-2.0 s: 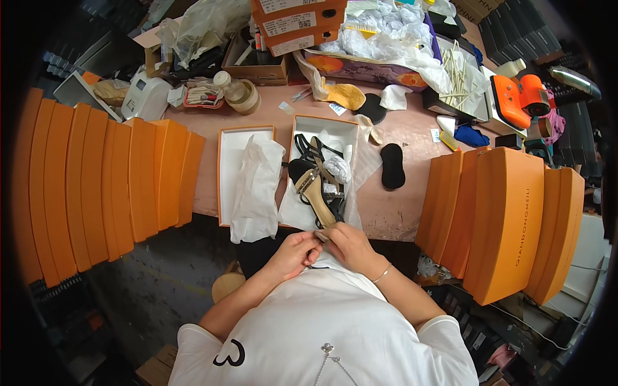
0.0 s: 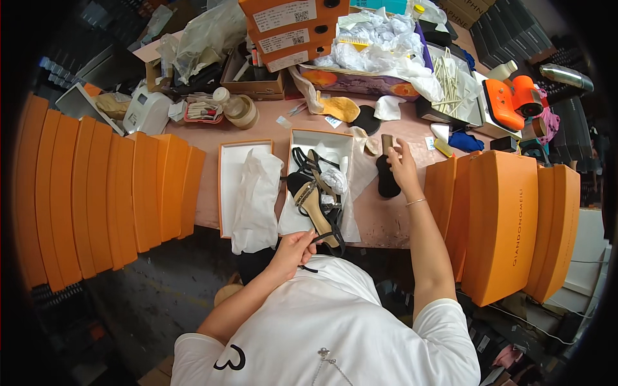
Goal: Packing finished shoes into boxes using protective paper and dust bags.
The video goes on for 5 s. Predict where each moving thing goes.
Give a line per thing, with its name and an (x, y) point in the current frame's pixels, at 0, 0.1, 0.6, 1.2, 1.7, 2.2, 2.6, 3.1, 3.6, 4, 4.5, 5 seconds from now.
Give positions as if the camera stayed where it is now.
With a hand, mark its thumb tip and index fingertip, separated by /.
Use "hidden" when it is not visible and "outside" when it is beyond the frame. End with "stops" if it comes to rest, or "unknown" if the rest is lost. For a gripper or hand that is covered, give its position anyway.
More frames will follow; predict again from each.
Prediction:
black strappy sandal: (315, 209) (312, 208) (311, 203) (283, 271) (254, 214) (266, 205) (292, 210) (304, 223) (310, 224) (308, 219) (311, 207) (352, 202)
crumpled white paper wad: (334, 180) (334, 180) (334, 180) (334, 180) (325, 199) (329, 189) (285, 226) (289, 256) (290, 260) hidden hidden hidden
left hand: (312, 232)/(320, 242) (306, 227)/(318, 240) (291, 214)/(290, 209) (254, 253)/(298, 258) (237, 208)/(266, 191) (241, 195)/(276, 188) (271, 205)/(298, 208) (293, 219)/(312, 219) (298, 221)/(315, 221) (297, 219)/(314, 219) (258, 173)/(264, 168) (224, 153)/(224, 168)
right hand: (391, 147)/(395, 142) (372, 168)/(378, 155) (332, 233)/(329, 211) (323, 255)/(296, 245) (333, 206)/(329, 189) (335, 182)/(326, 176) (301, 224)/(294, 213) (289, 276)/(292, 245) (286, 272)/(293, 254) (286, 276)/(294, 256) (332, 247)/(321, 234) (374, 201)/(343, 212)

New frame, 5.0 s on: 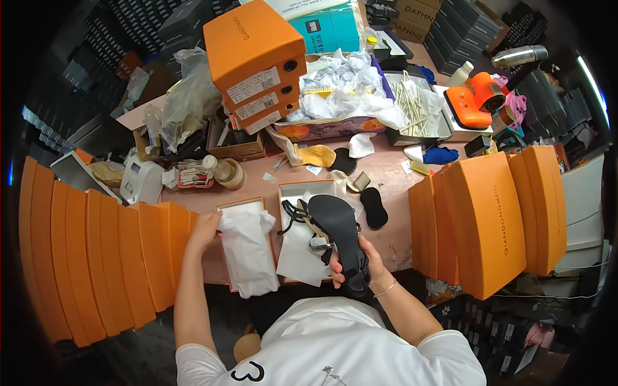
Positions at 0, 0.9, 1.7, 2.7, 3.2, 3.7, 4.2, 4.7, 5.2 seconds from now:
black strappy sandal: (343, 239) (319, 263) hidden hidden hidden hidden hidden hidden hidden
black strappy sandal: (309, 222) (309, 222) (309, 222) (298, 257) (269, 236) (347, 252) (386, 254) (360, 264) (355, 258)
white dust bag with script logo: (248, 246) (262, 251) (265, 255) (240, 248) stops
white dust bag with script logo: (299, 256) (299, 256) (299, 256) (299, 256) (299, 256) (299, 256) (326, 198) (300, 213) (287, 209)
left hand: (222, 212)/(223, 225) (241, 235)/(237, 230) (255, 315)/(258, 312) (240, 242)/(250, 232) (258, 256)/(271, 239) (293, 266)/(300, 247) (285, 171)/(291, 171) (295, 255)/(287, 250) (285, 254)/(284, 230)
right hand: (362, 234)/(336, 249) (338, 258)/(322, 284) (260, 257)/(260, 248) (293, 263)/(282, 251) (289, 300)/(292, 291) (338, 275)/(342, 252) (403, 261)/(378, 249) (380, 269)/(352, 259) (373, 264)/(344, 259)

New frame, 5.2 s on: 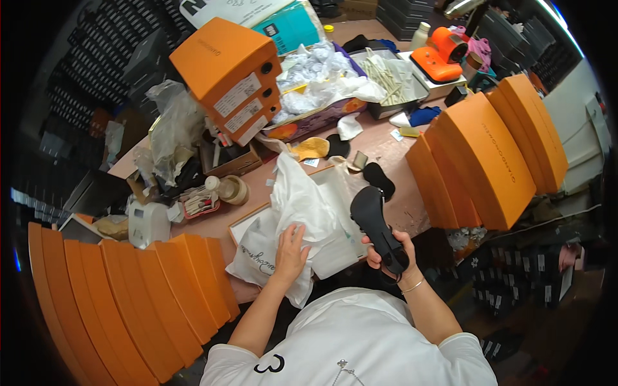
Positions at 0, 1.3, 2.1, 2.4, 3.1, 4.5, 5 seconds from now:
black strappy sandal: (379, 230) (298, 264) (331, 243) (340, 244) hidden hidden hidden
white dust bag with script logo: (261, 261) (261, 261) (261, 261) (261, 261) (261, 261) (259, 258) (414, 212)
white dust bag with script logo: (300, 206) (272, 222) (279, 208) (284, 205) (338, 187) (366, 140) (366, 140)
left hand: (310, 249)/(303, 227) (267, 259)/(261, 244) (292, 222)/(295, 216) (315, 215)/(315, 214) (366, 249)/(374, 238) (253, 286)/(263, 271) (345, 279)/(346, 251)
right hand: (397, 230)/(369, 234) (311, 278)/(314, 258) (349, 234)/(330, 226) (356, 234)/(335, 225) (348, 213)/(340, 207) (267, 296)/(258, 294) (415, 215)/(402, 203)

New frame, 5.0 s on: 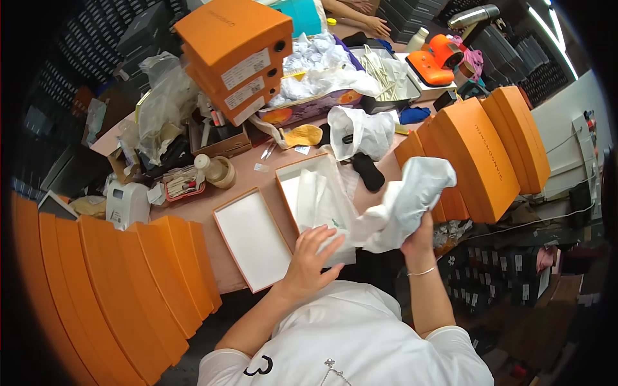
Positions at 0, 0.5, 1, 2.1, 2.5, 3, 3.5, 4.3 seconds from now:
white dust bag with script logo: (408, 203) (379, 188) (312, 220) hidden hidden hidden hidden hidden
white dust bag with script logo: (362, 133) (362, 133) (362, 133) (362, 133) (360, 134) (368, 140) (300, 259) (305, 212)
translucent protective paper sheet: (323, 210) (289, 217) (285, 219) (336, 201) (342, 196) (354, 194) stops
left hand: (339, 267)/(341, 238) (244, 236)/(249, 231) (236, 266)/(246, 253) (333, 251)/(325, 232) (328, 234)/(321, 225) (317, 175)/(328, 172) (263, 273)/(263, 239) (318, 211)/(314, 206)
right hand: (411, 205)/(398, 192) (369, 216)/(364, 203) (326, 233)/(327, 226) (349, 159)/(363, 134) (368, 120)/(367, 112) (387, 155)/(374, 144) (351, 273)/(330, 240) (334, 242)/(326, 229)

